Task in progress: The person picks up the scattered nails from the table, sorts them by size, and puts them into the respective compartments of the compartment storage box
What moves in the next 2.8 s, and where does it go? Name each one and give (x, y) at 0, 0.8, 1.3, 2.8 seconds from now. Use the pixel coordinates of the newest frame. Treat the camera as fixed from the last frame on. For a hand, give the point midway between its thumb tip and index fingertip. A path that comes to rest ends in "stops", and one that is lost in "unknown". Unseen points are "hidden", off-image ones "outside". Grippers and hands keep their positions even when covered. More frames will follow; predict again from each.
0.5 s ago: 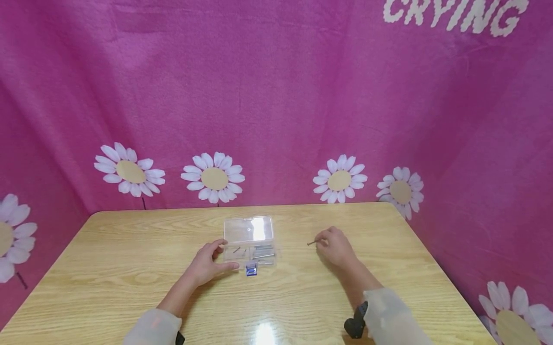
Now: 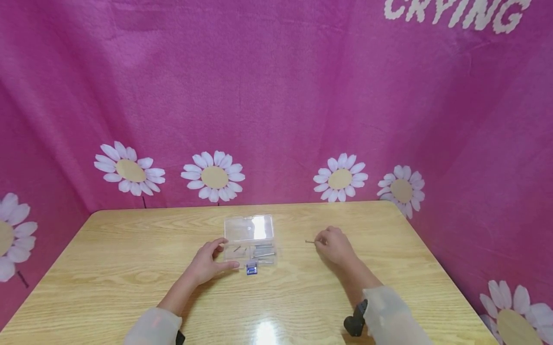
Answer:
long silver nail: (311, 241) (296, 242) (280, 247) hidden
right hand: (318, 239) (304, 241) (289, 244) (268, 253)

